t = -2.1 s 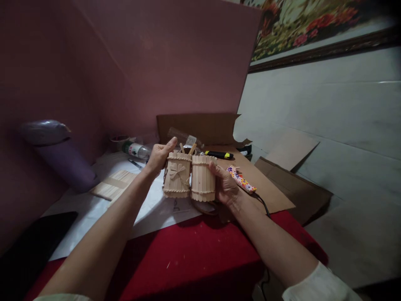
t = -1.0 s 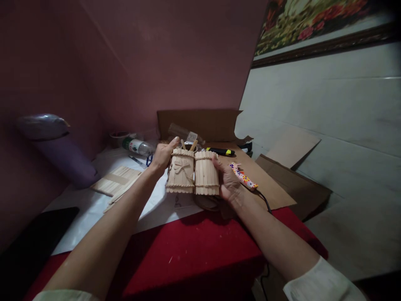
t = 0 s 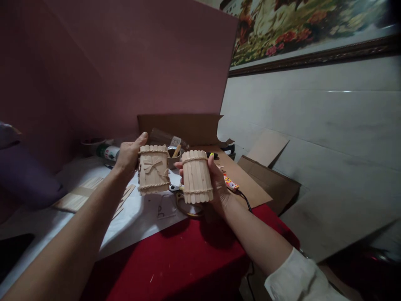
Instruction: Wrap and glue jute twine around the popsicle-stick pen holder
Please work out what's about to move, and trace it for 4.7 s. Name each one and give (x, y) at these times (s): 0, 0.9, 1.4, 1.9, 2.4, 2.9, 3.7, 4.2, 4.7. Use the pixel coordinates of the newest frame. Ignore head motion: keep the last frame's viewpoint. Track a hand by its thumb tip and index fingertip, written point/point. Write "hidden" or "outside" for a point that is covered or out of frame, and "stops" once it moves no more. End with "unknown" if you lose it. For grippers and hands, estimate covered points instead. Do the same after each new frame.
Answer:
popsicle-stick holder with twine bow: (154, 170) (78, 132) (80, 161) (83, 162) (76, 165) stops
popsicle-stick holder with two plain twine bands: (197, 176) (197, 177) (194, 177) (193, 176) (187, 176) (175, 175) (179, 182) (139, 175) (146, 183)
left hand: (149, 133)/(141, 151) (83, 132)/(81, 132) (86, 155)/(86, 154) (88, 158)/(87, 154) (174, 152)/(172, 159) (183, 188)/(178, 173) (174, 192)/(176, 181) (139, 178)/(138, 179) (137, 170)/(141, 169)
right hand: (211, 152)/(182, 161) (210, 155)/(185, 160) (208, 155)/(185, 160) (205, 155)/(186, 160) (196, 161)/(190, 156) (198, 161)/(179, 162) (180, 191)/(184, 153) (195, 163)/(192, 153) (192, 164)/(188, 159)

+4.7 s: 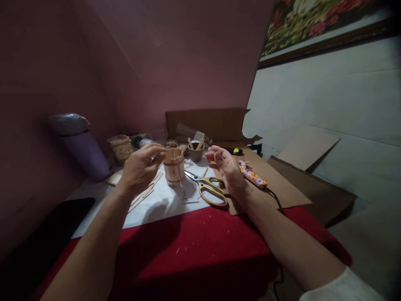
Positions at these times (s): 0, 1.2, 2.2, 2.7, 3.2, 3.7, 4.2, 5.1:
popsicle-stick holder with two plain twine bands: (174, 166) (172, 165) (180, 166) (184, 171) (184, 172) (185, 167) (189, 165) (187, 159)
left hand: (167, 154)/(169, 154) (171, 163)/(170, 161) (171, 157)/(162, 160) (175, 158)/(168, 164) (175, 158)/(169, 164) (174, 157)/(167, 162) (174, 156)/(170, 160) (168, 154)/(165, 163)
right hand: (217, 150)/(212, 148) (206, 158)/(202, 158) (203, 161)/(192, 169) (198, 174)/(183, 172) (197, 174)/(183, 174) (198, 178)/(184, 169) (196, 181)/(191, 161) (192, 179)/(203, 149)

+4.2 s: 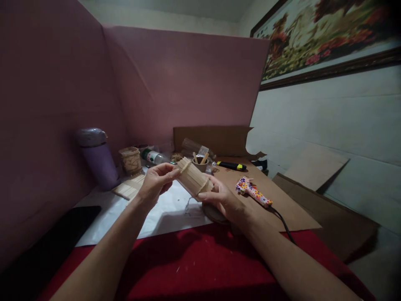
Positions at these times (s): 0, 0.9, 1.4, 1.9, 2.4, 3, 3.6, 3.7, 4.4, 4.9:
popsicle-stick holder with two plain twine bands: (194, 179) (193, 173) (199, 169) (184, 176) (187, 175) (189, 176) (191, 175) (192, 174) (188, 177) (187, 176)
left hand: (181, 170)/(177, 174) (176, 168)/(172, 176) (174, 164)/(177, 174) (189, 174)/(198, 176) (189, 177)/(198, 173) (192, 179)/(198, 175) (190, 173)/(194, 169) (189, 173)/(194, 169) (191, 174)/(189, 171) (185, 176)/(190, 171)
right hand: (200, 196)/(196, 175) (197, 193)/(208, 164) (203, 187)/(217, 162) (195, 198)/(192, 176) (192, 196)/(206, 172) (194, 193)/(207, 173) (202, 194)/(211, 169) (203, 194)/(211, 169) (196, 197)/(207, 171) (192, 198)/(208, 170)

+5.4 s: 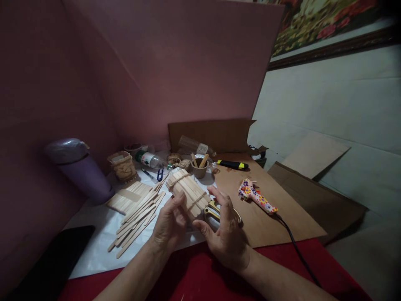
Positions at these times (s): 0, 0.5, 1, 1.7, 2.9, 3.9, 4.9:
popsicle-stick holder with two plain twine bands: (189, 193) (191, 194) (189, 194) (188, 195) (189, 196) (195, 204) (202, 211)
left hand: (185, 191)/(195, 185) (187, 193)/(197, 185) (183, 195)/(192, 180) (181, 191)/(193, 185) (186, 196)/(193, 186) (192, 200)/(202, 193) (195, 202)/(211, 206)
right hand: (197, 220)/(211, 189) (199, 217)/(212, 189) (200, 218)/(212, 190) (205, 214)/(212, 191) (199, 222)/(199, 208) (204, 227)/(207, 206) (250, 187)/(247, 192)

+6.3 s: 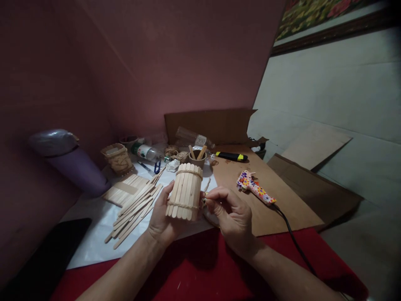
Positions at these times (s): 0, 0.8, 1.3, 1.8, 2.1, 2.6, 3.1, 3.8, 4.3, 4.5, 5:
popsicle-stick holder with two plain twine bands: (185, 192) (187, 196) (187, 195) (182, 192) (176, 191) (139, 174) (161, 165) (165, 165) (166, 168) stops
left hand: (177, 181)/(193, 184) (178, 183)/(193, 187) (179, 182)/(194, 186) (170, 179)/(195, 183) (169, 179)/(191, 179) (121, 163)/(138, 157) (170, 164)/(154, 150) (163, 158)/(153, 151) (157, 142)/(160, 138) (178, 149)/(181, 146) (176, 165)/(178, 149)
right hand: (208, 200)/(208, 201) (197, 214)/(195, 214) (217, 203)/(216, 210) (224, 191)/(224, 203) (222, 191)/(223, 202) (223, 185)/(226, 197) (212, 182)/(215, 190) (217, 180)/(217, 191) stops

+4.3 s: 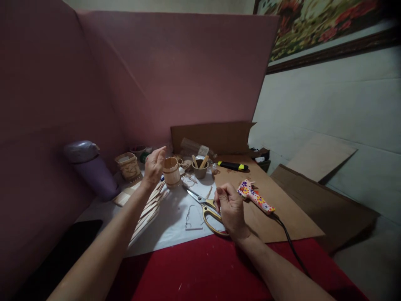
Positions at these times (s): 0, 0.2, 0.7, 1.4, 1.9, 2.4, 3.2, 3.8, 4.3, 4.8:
left hand: (164, 151)/(167, 148) (183, 158)/(185, 155) (181, 173)/(182, 158) (176, 172)/(181, 159) (186, 172)/(186, 154) (198, 191)/(199, 182) (187, 199)/(190, 209) (185, 192)/(186, 201) (161, 162)/(160, 166) (241, 175)/(241, 187)
right hand: (218, 186)/(219, 199) (220, 186)/(220, 198) (220, 185)/(220, 197) (219, 186)/(219, 197) (221, 184)/(219, 195) (222, 180)/(226, 190) (216, 183)/(197, 201) (223, 179)/(205, 192) (220, 180)/(208, 195) (227, 175)/(207, 180)

